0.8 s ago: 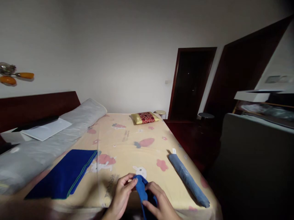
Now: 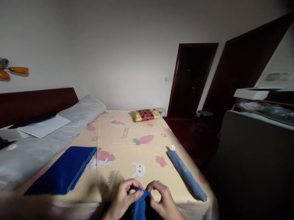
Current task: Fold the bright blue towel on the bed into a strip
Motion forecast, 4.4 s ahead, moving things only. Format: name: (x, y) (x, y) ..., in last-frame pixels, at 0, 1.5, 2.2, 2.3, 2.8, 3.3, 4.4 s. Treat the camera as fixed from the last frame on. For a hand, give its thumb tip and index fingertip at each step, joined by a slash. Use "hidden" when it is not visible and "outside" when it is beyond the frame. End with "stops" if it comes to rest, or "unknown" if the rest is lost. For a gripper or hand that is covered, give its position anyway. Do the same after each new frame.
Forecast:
bright blue towel: (141, 204) (146, 200) (140, 179) (139, 183) (130, 186) (135, 175) (141, 175)
left hand: (143, 191)/(141, 193) (131, 195)/(124, 191) (107, 163)/(97, 170) (105, 162)/(95, 170) (93, 164)/(82, 176) (100, 171)/(88, 175) (88, 166)/(89, 165)
right hand: (148, 196)/(147, 196) (158, 179)/(157, 184) (167, 173)/(164, 173) (166, 179)/(160, 175) (175, 176)/(169, 175) (194, 162)/(192, 157) (197, 163)/(200, 169)

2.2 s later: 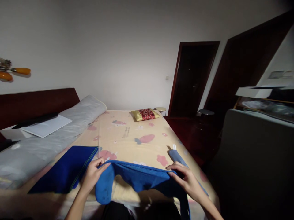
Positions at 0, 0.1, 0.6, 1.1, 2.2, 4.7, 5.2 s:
bright blue towel: (142, 178) (140, 182) (132, 184) (137, 174) (143, 174) (136, 138) (134, 169)
left hand: (109, 162)/(99, 169) (107, 161)/(97, 169) (95, 163)/(85, 174) (102, 169)/(90, 173) (90, 165)/(91, 164) (92, 146)/(91, 147) (83, 189)/(89, 187)
right hand: (169, 172)/(166, 171) (168, 177)/(162, 174) (176, 175)/(170, 173) (196, 161)/(194, 156) (199, 162)/(201, 168) (173, 142)/(174, 143) (176, 185)/(174, 186)

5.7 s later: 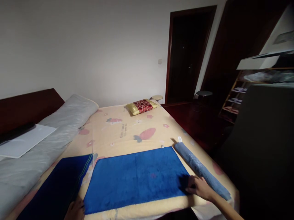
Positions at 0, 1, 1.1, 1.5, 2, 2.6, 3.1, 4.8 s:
left hand: (83, 209)/(88, 207) (137, 183)/(139, 172) (138, 182)/(139, 172) (103, 197)/(102, 186) (135, 176)/(135, 166) (106, 173)/(105, 166) (138, 164)/(137, 155) (109, 183)/(108, 174)
right hand: (187, 187)/(187, 188) (139, 183)/(137, 174) (139, 182)/(137, 173) (174, 182)/(174, 171) (143, 175)/(142, 166) (168, 160)/(169, 152) (143, 164)/(141, 156) (171, 181)/(165, 170)

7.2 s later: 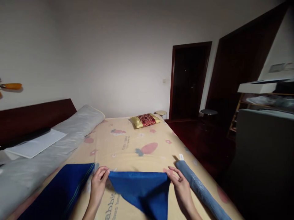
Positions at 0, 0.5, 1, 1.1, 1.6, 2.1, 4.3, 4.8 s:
bright blue towel: (143, 188) (138, 203) (142, 199) (144, 200) (139, 194) (140, 173) (143, 194) (143, 194)
left hand: (109, 168)/(107, 169) (98, 182)/(97, 182) (105, 194)/(105, 184) (103, 195)/(101, 190) (113, 165)/(112, 166) (119, 189)/(116, 188) unknown
right hand: (168, 171)/(167, 167) (177, 186)/(176, 181) (187, 181)/(184, 179) (190, 183)/(187, 180) (164, 159)/(166, 165) (165, 183)/(166, 187) (158, 216)/(157, 204) (149, 210)/(146, 196)

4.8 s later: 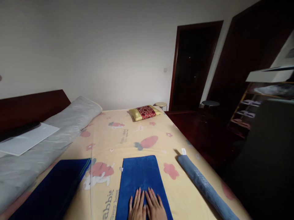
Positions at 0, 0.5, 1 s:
left hand: (140, 206)/(142, 193) (141, 184)/(143, 173) (132, 166)/(130, 158)
right hand: (149, 206)/(146, 193) (143, 187)/(142, 175) (147, 171)/(147, 161)

